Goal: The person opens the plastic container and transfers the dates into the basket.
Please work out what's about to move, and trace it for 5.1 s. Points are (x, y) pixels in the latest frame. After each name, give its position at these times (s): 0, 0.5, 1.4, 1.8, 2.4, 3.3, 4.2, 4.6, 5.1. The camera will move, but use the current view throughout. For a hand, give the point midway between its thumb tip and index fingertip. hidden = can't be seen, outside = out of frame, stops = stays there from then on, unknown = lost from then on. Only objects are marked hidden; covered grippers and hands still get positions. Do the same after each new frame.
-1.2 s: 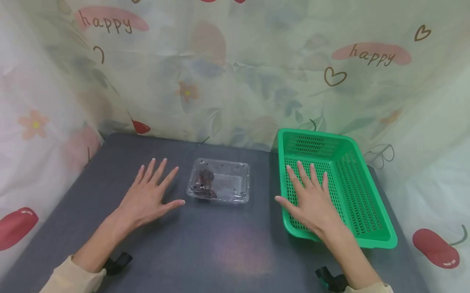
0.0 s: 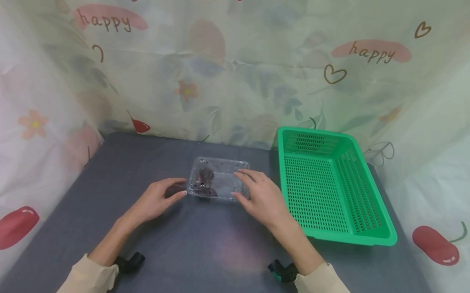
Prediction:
right hand: (234, 182) (220, 187) (199, 190) (195, 191) (193, 191) (194, 190) (193, 190) (193, 186) (193, 181)

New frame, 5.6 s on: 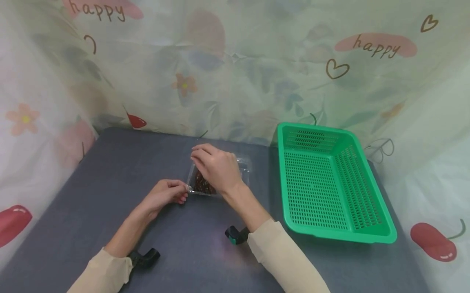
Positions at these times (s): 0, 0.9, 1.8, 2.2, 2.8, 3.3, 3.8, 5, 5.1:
dark brown date: hidden (210, 174) (210, 174) (210, 174) (210, 174) (209, 174) (208, 173) (207, 157) (208, 155)
left hand: (191, 188) (190, 190) (189, 192) (189, 184) (194, 175) stops
right hand: (194, 156) (233, 137) (246, 146) (229, 157) (215, 166) (211, 171) (210, 171) (208, 158) (209, 156)

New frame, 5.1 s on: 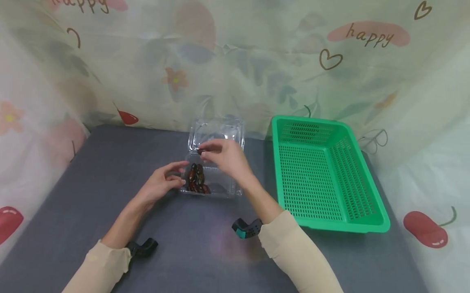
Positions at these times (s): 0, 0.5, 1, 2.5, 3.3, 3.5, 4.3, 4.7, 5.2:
dark brown date: (201, 151) (228, 137) (261, 128) (287, 139) (285, 147) stops
right hand: (202, 152) (229, 138) (261, 129) (288, 140) (287, 141) (287, 132) (257, 126) (240, 133) (225, 148)

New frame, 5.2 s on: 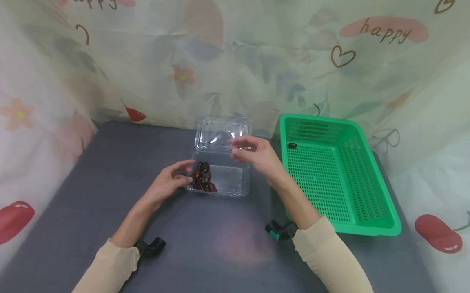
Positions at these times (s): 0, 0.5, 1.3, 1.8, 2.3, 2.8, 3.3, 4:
reddish brown date: (212, 187) (212, 187) (212, 187) (211, 187) (211, 187) (209, 182) (211, 173) (236, 160)
right hand: (232, 147) (221, 164) (212, 177) (212, 187) (212, 188) (210, 183) (210, 174) (236, 160)

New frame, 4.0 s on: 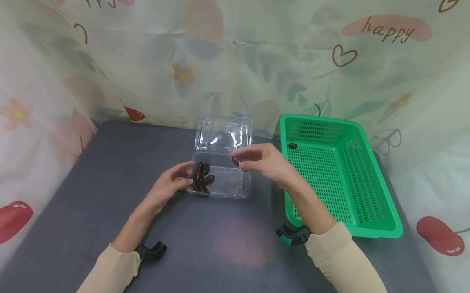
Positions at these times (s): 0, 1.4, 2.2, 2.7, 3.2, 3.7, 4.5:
reddish brown date: (236, 160) (302, 138) (307, 145) stops
right hand: (236, 160) (301, 137) (309, 145) (309, 147) (310, 133) (296, 128) (251, 147)

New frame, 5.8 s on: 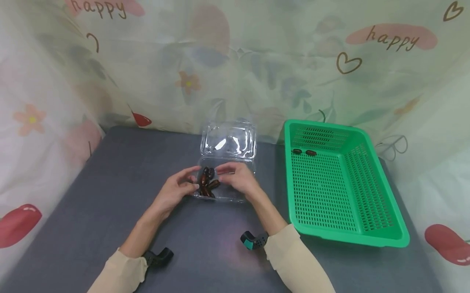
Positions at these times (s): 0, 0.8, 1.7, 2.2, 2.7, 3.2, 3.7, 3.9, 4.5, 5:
dark brown date: (214, 184) (214, 183) (213, 181) (216, 171) (236, 161) (263, 154) (288, 142) (297, 139) (312, 142) (320, 146)
right hand: (219, 174) (215, 181) (215, 181) (218, 170) (238, 159) (264, 153) (289, 141) (296, 139) (313, 142) (320, 145)

